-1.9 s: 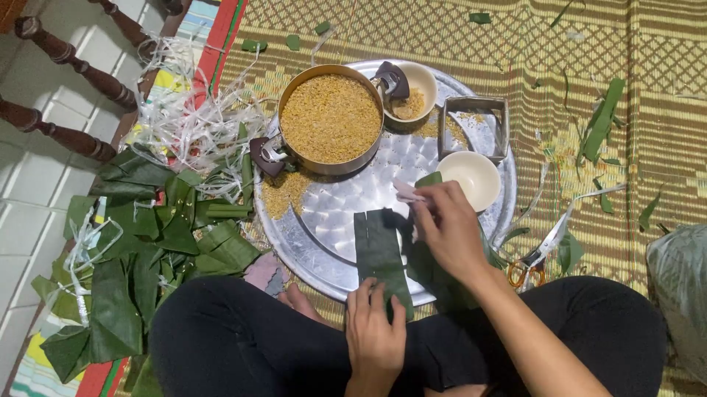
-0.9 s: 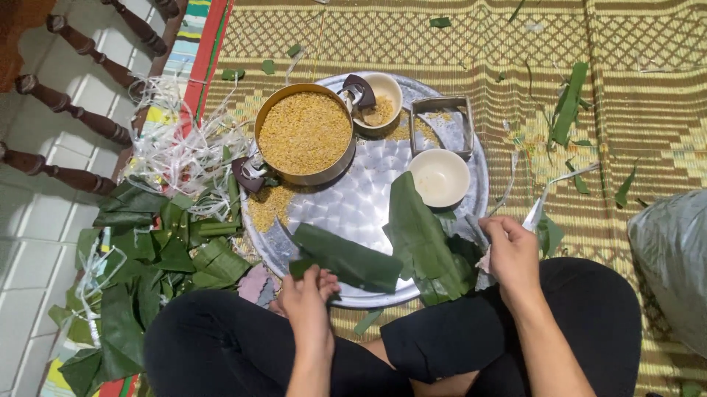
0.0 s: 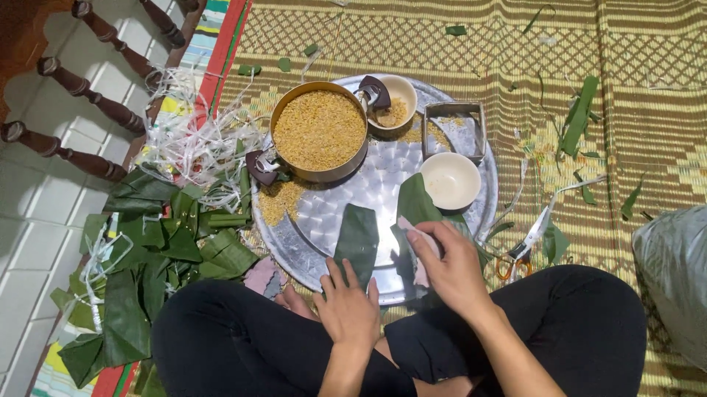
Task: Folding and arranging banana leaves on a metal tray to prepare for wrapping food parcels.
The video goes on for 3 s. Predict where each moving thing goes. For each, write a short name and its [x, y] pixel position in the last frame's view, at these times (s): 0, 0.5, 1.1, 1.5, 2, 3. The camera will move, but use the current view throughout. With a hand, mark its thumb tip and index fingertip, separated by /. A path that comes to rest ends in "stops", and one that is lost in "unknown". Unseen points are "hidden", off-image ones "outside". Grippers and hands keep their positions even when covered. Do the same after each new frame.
pink and grey wiping cloth: [418, 245] [338, 244] [339, 249] [342, 205] [342, 211] [342, 236]
dark green banana leaf piece: [357, 245] [350, 247] [354, 247] [353, 251] [354, 253] [350, 258]
left hand: [373, 280]/[341, 261] [387, 313]/[365, 282] [398, 306]/[366, 277] [397, 302]/[366, 275] [399, 303]/[366, 276] [373, 311]/[363, 277]
right hand: [413, 239]/[416, 234] [358, 259]/[353, 243] [358, 255]/[352, 248] [353, 211]/[354, 205] [354, 215]/[352, 210] [356, 241]/[354, 234]

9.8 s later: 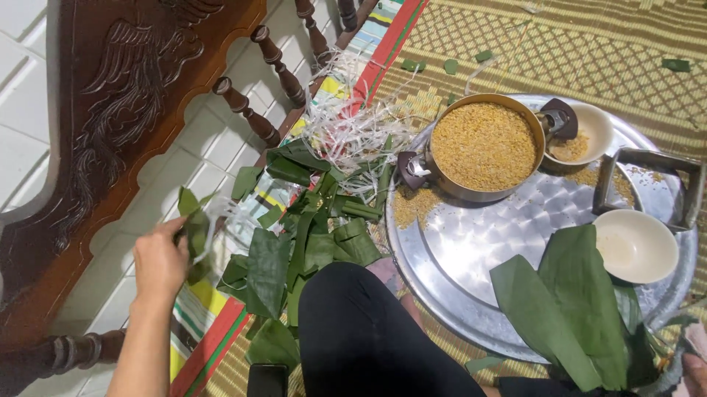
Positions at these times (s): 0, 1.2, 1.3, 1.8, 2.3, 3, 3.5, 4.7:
pink and grey wiping cloth: [689, 347] [534, 370] [535, 371] [494, 298] [496, 249] [498, 244] [508, 250] [497, 249]
split light green banana leaf piece: [196, 229] [470, 288] [485, 288] [490, 294] stops
left hand: [179, 240]/[180, 219] [462, 290]/[442, 258] [468, 299]/[441, 261] [497, 366]/[477, 319] [508, 369]/[483, 322] [512, 372]/[489, 322] stops
right hand: [688, 356]/[685, 323] [546, 335]/[545, 313] [549, 336]/[548, 315] [513, 312]/[516, 295] [515, 260]/[513, 252] [511, 267]/[509, 257] [522, 275]/[519, 263] [516, 280]/[508, 261]

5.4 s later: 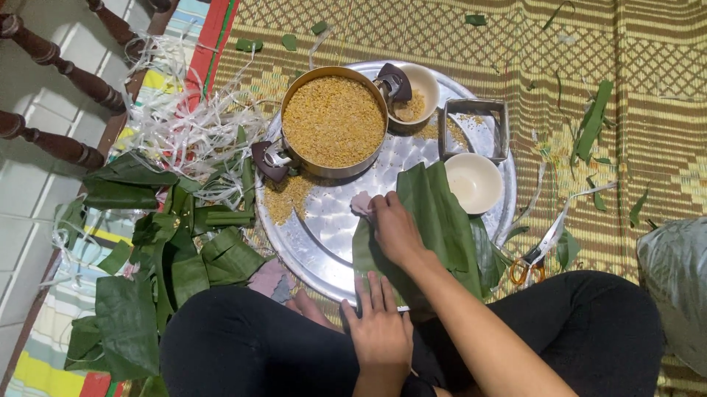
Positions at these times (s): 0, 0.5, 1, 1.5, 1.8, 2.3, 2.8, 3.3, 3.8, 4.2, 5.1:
pink and grey wiping cloth: [362, 204] [368, 217] [361, 243] [359, 247] [362, 205] [364, 224] [368, 237] [355, 249] [359, 246] [361, 215] [363, 253]
right hand: [375, 218]/[374, 213] [381, 232]/[378, 225] [378, 256]/[372, 247] [377, 263]/[369, 249] [375, 221]/[373, 215] [380, 239]/[374, 230] [385, 258]/[377, 247] [371, 264]/[365, 256] [376, 246]/[371, 252] [372, 229]/[372, 225] [383, 262]/[373, 253]

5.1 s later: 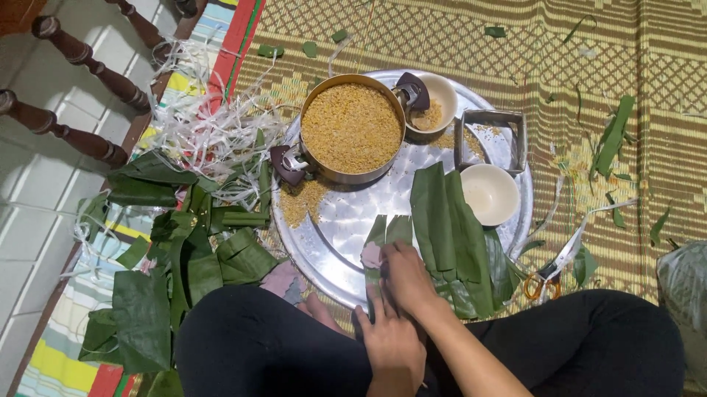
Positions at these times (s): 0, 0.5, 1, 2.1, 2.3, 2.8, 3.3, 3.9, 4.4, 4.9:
pink and grey wiping cloth: [372, 256] [365, 256] [360, 244] [362, 233] [362, 254] [360, 255] [360, 258] [358, 253] [363, 251] [374, 211]
left hand: [413, 327]/[391, 296] [413, 332]/[395, 298] [415, 324]/[396, 290] [411, 327]/[391, 298] [411, 329]/[393, 292] [408, 331]/[390, 304] [410, 326]/[386, 297] [407, 323]/[384, 293] [398, 327]/[382, 291] [395, 317]/[387, 291]
right hand: [392, 265]/[383, 257] [381, 269]/[377, 261] [378, 254]/[375, 247] [377, 241]/[373, 237] [382, 269]/[373, 258] [375, 267]/[369, 261] [378, 263]/[372, 256] [377, 266]/[372, 260] [379, 262]/[376, 251] [384, 225]/[386, 216]

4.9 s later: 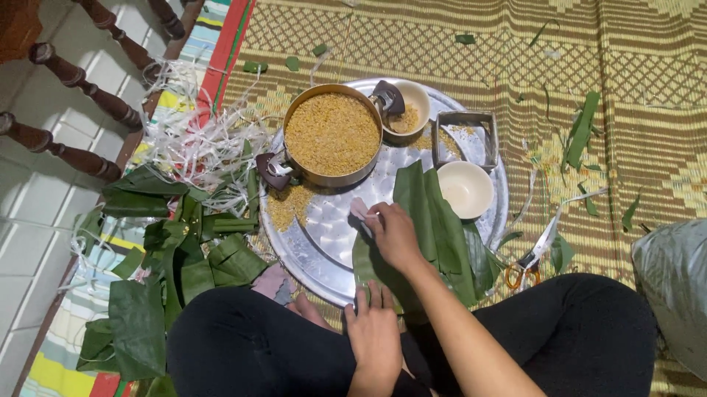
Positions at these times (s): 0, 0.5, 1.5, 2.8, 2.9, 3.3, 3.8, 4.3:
pink and grey wiping cloth: [361, 211] [446, 262] [353, 239] [347, 244] [346, 227] [352, 259] [344, 247] [334, 231]
split light green banana leaf piece: [376, 265] [352, 250] [360, 254] [358, 255] [357, 260] [361, 251] [361, 252] [344, 269]
left hand: [387, 313]/[379, 288] [347, 283]/[350, 281] [409, 329]/[384, 293] [404, 334]/[385, 296] [405, 335]/[385, 297] [406, 335]/[385, 300] [407, 335]/[388, 306] [401, 330]/[385, 298]
right hand: [372, 223]/[373, 215] [446, 266]/[447, 253] [364, 248]/[364, 243] [359, 252]/[358, 246] [357, 236]/[356, 229] [368, 265]/[364, 259] [359, 255]/[356, 249] [353, 243]/[351, 236]

